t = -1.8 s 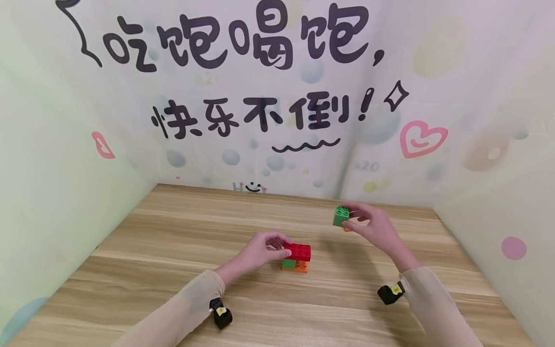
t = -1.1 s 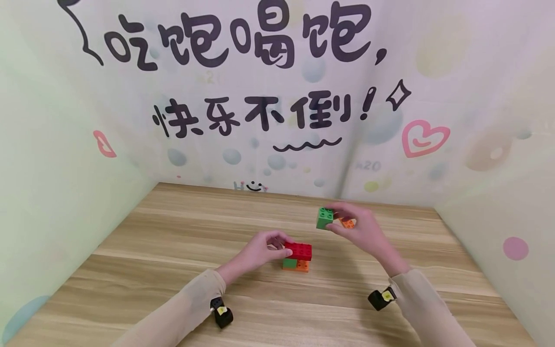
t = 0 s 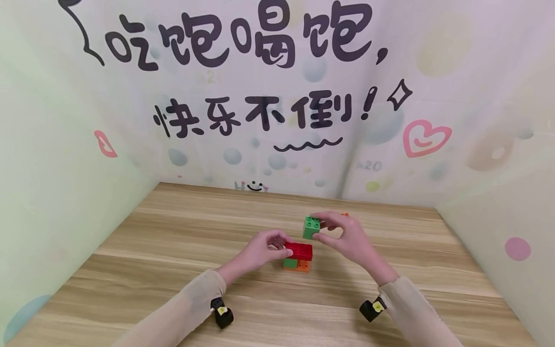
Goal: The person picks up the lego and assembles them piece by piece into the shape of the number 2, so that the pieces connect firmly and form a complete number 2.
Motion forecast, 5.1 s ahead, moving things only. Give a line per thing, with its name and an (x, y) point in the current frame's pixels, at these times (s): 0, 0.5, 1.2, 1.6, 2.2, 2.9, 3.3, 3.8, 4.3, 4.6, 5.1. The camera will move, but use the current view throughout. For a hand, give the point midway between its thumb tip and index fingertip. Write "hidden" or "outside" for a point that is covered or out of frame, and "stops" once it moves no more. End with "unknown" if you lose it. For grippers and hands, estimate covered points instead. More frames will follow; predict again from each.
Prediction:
green square lego brick: (311, 227) (310, 231) (308, 237) (308, 241) stops
right hand: (310, 227) (308, 231) (306, 236) (306, 240) stops

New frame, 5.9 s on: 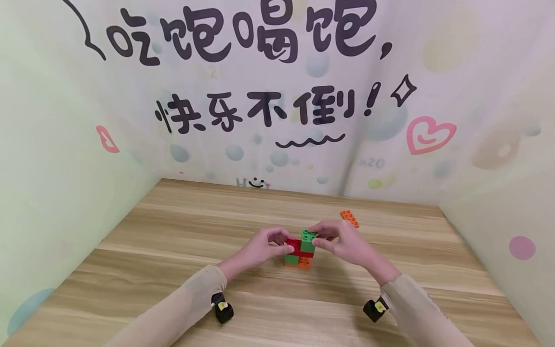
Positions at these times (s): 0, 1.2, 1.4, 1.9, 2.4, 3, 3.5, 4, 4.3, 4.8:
right hand: (308, 238) (308, 238) (308, 237) (308, 238) (309, 235) (325, 212) (337, 199) (341, 195) (341, 197) (343, 208)

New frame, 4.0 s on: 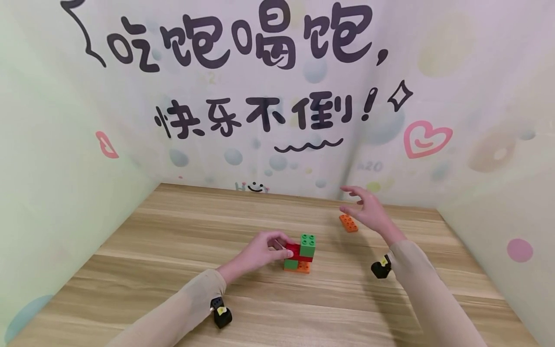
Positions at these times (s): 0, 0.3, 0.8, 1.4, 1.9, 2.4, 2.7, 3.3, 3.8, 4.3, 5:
flat orange lego plate: (349, 223) (349, 223) (349, 223) (348, 222) (349, 223) (348, 224) (347, 225) (345, 225) (345, 222) (343, 217) (337, 208)
right hand: (339, 198) (339, 201) (341, 211) (345, 221) (346, 223) (347, 225) (347, 226) (347, 225) (348, 222) (345, 218) (338, 209)

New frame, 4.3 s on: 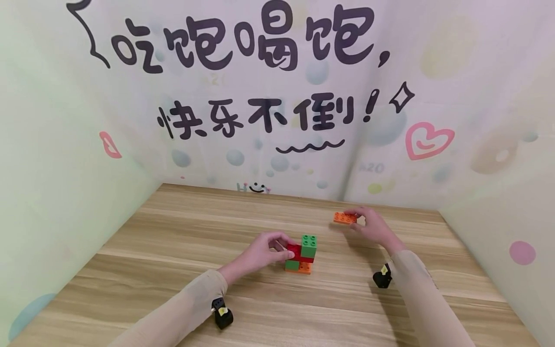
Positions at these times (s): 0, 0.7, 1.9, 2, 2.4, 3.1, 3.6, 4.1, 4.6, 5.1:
flat orange lego plate: (344, 218) (339, 209) (324, 208) (322, 208) (317, 211) (313, 214) (310, 219) (307, 224) (306, 228) (307, 232)
right hand: (346, 219) (339, 210) (324, 209) (323, 210) (319, 212) (314, 216) (311, 220) (309, 225) (307, 230) (307, 233)

